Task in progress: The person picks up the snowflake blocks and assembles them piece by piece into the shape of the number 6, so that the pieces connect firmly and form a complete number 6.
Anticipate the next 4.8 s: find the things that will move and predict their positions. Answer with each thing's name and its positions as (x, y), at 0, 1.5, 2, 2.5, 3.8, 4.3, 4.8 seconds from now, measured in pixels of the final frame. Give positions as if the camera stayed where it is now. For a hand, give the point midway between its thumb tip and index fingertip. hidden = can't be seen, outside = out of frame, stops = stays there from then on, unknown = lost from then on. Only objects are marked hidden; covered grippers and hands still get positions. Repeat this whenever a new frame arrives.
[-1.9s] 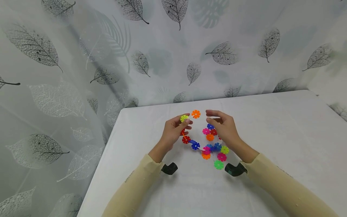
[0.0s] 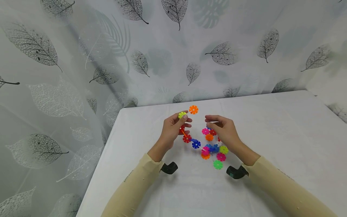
snowflake block chain with orange, yellow and red pieces: (184, 124) (185, 125) (186, 123) (184, 123) (183, 125) (182, 128) (183, 131)
snowflake block chain with blue, pink and white pieces: (208, 148) (206, 149) (204, 150) (203, 150) (203, 155) (203, 160) (203, 162)
left hand: (189, 114) (192, 116) (193, 114) (191, 113) (190, 116) (188, 123) (189, 125)
right hand: (208, 120) (204, 129) (196, 140) (197, 142) (198, 150) (197, 154) (196, 155)

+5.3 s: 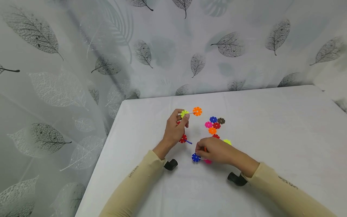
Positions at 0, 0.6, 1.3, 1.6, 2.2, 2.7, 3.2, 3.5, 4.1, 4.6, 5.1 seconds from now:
snowflake block chain with blue, pink and white pieces: (208, 160) (210, 159) (210, 159) (210, 159) (210, 159) (210, 159) (199, 160) (199, 160) (198, 157) (210, 157) (210, 157)
left hand: (190, 114) (195, 117) (196, 116) (196, 116) (193, 114) (193, 115) (195, 117) (196, 119) (194, 116) (196, 116) (196, 114)
right hand: (198, 156) (192, 146) (193, 144) (193, 144) (192, 144) (192, 144) (198, 157) (200, 162) (197, 157) (192, 145) (193, 144)

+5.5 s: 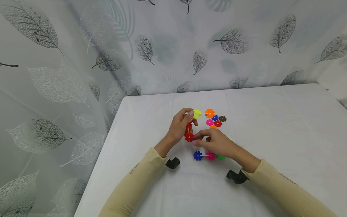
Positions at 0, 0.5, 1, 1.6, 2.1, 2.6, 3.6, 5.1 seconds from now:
snowflake block chain with orange, yellow and red pieces: (192, 121) (194, 122) (192, 119) (190, 119) (184, 115) (181, 116) (189, 116) (191, 115)
snowflake block chain with blue, pink and white pieces: (211, 156) (211, 156) (211, 156) (211, 156) (211, 156) (207, 154) (208, 140) (210, 140)
left hand: (196, 113) (196, 119) (196, 124) (195, 127) (189, 123) (186, 125) (190, 125) (193, 124)
right hand: (194, 142) (196, 141) (197, 138) (197, 137) (198, 146) (200, 157) (201, 141) (202, 138)

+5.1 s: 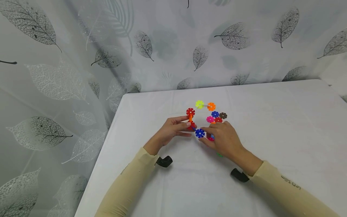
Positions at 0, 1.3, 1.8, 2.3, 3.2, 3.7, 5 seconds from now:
snowflake block chain with orange, yellow and red pieces: (191, 112) (188, 111) (193, 114) (195, 116) (192, 114) (196, 115) (198, 120)
snowflake block chain with blue, pink and white pieces: (210, 137) (211, 138) (209, 141) (208, 141) (204, 140) (204, 140) (217, 146)
left hand: (193, 121) (190, 119) (192, 123) (193, 125) (192, 123) (194, 124) (196, 130)
right hand: (202, 135) (202, 136) (202, 141) (200, 142) (201, 139) (200, 140) (227, 106)

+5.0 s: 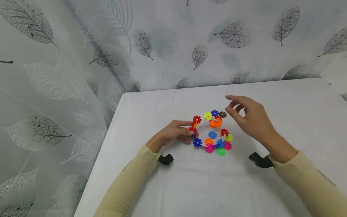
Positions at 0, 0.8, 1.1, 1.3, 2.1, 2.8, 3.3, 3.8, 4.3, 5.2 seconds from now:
snowflake block chain with orange, yellow and red pieces: (197, 119) (195, 120) (194, 121) (192, 123) (191, 124) (191, 126) (190, 128) stops
left hand: (196, 129) (195, 130) (194, 132) (194, 133) (195, 133) (197, 138) (198, 140) (199, 143) (206, 123) (206, 120)
right hand: (227, 105) (229, 135) (231, 137) (234, 136) (222, 116) (222, 117) (221, 117) (219, 119) (216, 120) (219, 120)

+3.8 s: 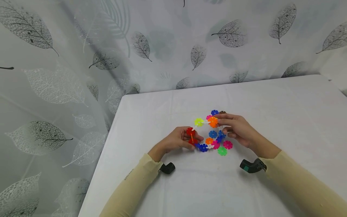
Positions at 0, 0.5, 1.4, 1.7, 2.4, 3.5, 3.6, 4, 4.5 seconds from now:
snowflake block chain with blue, pink and white pieces: (220, 140) (221, 143) (222, 144) (222, 144) (228, 143) stops
left hand: (199, 143) (206, 123) (205, 120) (206, 119) (207, 120) (203, 119) stops
right hand: (218, 118) (215, 119) (218, 120) (218, 119) (218, 120) (231, 107) (230, 110) (224, 124) (223, 126)

